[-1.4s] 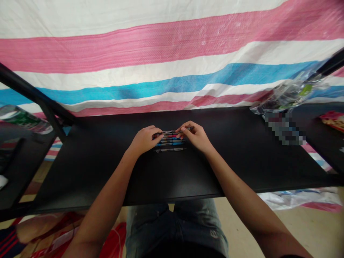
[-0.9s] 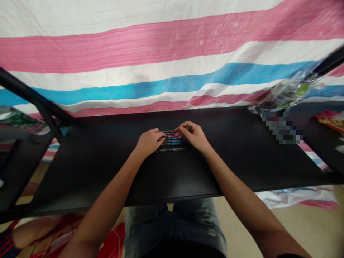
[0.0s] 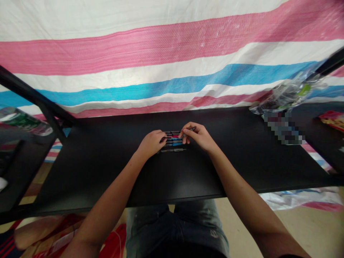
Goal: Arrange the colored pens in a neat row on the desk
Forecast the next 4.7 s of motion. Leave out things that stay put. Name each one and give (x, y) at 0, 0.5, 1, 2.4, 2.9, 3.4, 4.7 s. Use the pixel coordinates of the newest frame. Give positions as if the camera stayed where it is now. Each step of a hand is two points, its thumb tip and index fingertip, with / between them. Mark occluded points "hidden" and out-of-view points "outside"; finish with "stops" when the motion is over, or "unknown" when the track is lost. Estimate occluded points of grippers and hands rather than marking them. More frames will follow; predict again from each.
left hand: (165, 139)/(165, 141) (158, 133)/(163, 132) (159, 133)/(163, 132) (167, 140)/(168, 138) (168, 141)/(168, 139) (169, 141)/(168, 139) (163, 135)/(166, 136)
right hand: (182, 129)/(183, 133) (173, 160)/(166, 154) (173, 158)/(166, 150) (176, 140)/(172, 136) (175, 142)/(171, 138) (175, 141)/(171, 139) (179, 135)/(175, 133)

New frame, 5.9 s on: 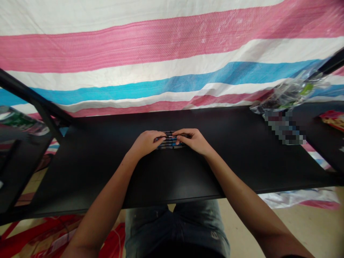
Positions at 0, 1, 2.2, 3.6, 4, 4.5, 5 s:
left hand: (164, 139)/(167, 138) (169, 144)/(167, 141) (163, 135)/(165, 133) (161, 133)/(162, 134) (161, 132)/(161, 137) (159, 129)/(156, 140) (164, 136)/(164, 137)
right hand: (176, 138)/(172, 135) (172, 141)/(167, 138) (176, 135)/(172, 131) (180, 133)/(177, 130) (180, 133)/(177, 130) (179, 134)/(179, 130) (178, 135)/(177, 132)

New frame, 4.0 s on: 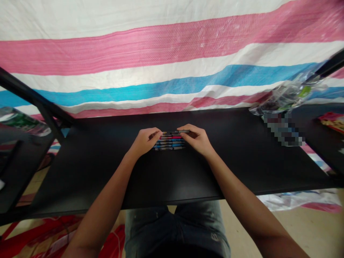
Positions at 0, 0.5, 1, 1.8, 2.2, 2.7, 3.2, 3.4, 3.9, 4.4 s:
left hand: (161, 133)/(161, 138) (159, 130)/(156, 141) (164, 137)/(164, 138) (166, 137)/(166, 141) (167, 138)/(166, 141) (168, 141)/(167, 140) (163, 137)/(167, 138) (162, 137)/(166, 133) (166, 139)/(171, 137) (168, 140)/(170, 139)
right hand: (180, 134)/(177, 131) (179, 135)/(179, 131) (178, 136)/(177, 133) (177, 138)/(177, 134) (177, 138)/(177, 135) (178, 139)/(174, 136) (177, 138)/(174, 135) (177, 137)/(175, 134) (175, 139)/(172, 135) (174, 141)/(173, 137)

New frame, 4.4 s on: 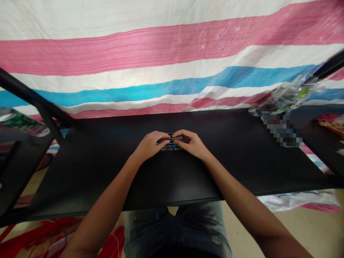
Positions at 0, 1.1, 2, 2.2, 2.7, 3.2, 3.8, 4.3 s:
left hand: (168, 141)/(170, 140) (166, 139)/(168, 138) (166, 139)/(167, 139) (161, 129)/(160, 130) (147, 121)/(159, 128) (142, 122)/(157, 127) (144, 121)/(155, 128) (146, 122)/(154, 128)
right hand: (175, 142)/(173, 138) (177, 136)/(179, 139) (178, 135)/(179, 139) (179, 133)/(180, 138) (175, 137)/(177, 138) (177, 135)/(176, 136) (177, 135)/(175, 137) (178, 134)/(178, 136)

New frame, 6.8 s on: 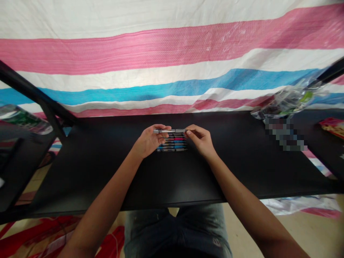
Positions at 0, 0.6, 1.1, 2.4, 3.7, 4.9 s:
clear pen with gray cap: (170, 131) (168, 131) (168, 131) (167, 131) (172, 128) (172, 155)
left hand: (155, 122)/(161, 128) (153, 121)/(160, 126) (152, 120)/(159, 125) (151, 120)/(158, 125) (158, 125)/(158, 126) (160, 156)/(161, 157)
right hand: (186, 131)/(185, 134) (185, 132)/(184, 134) (184, 133)/(183, 134) (184, 134)/(183, 134) (187, 129)/(186, 130) (185, 157)/(183, 158)

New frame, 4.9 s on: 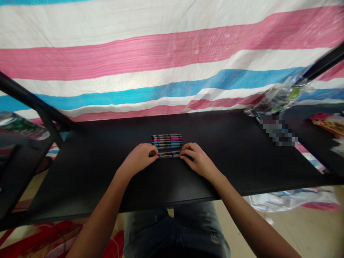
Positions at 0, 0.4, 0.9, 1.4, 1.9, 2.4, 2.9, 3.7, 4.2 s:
left hand: (157, 156)/(158, 158) (156, 155)/(157, 153) (159, 155)/(160, 149) (162, 152)/(162, 143) (150, 133)/(158, 129) (149, 135)/(156, 130) stops
right hand: (181, 156)/(179, 158) (180, 153)/(177, 153) (179, 154)/(179, 151) (177, 150)/(178, 143) (187, 128)/(177, 126) (187, 130)/(176, 128) (187, 130)/(176, 129) (192, 129)/(179, 127) (196, 130)/(184, 130)

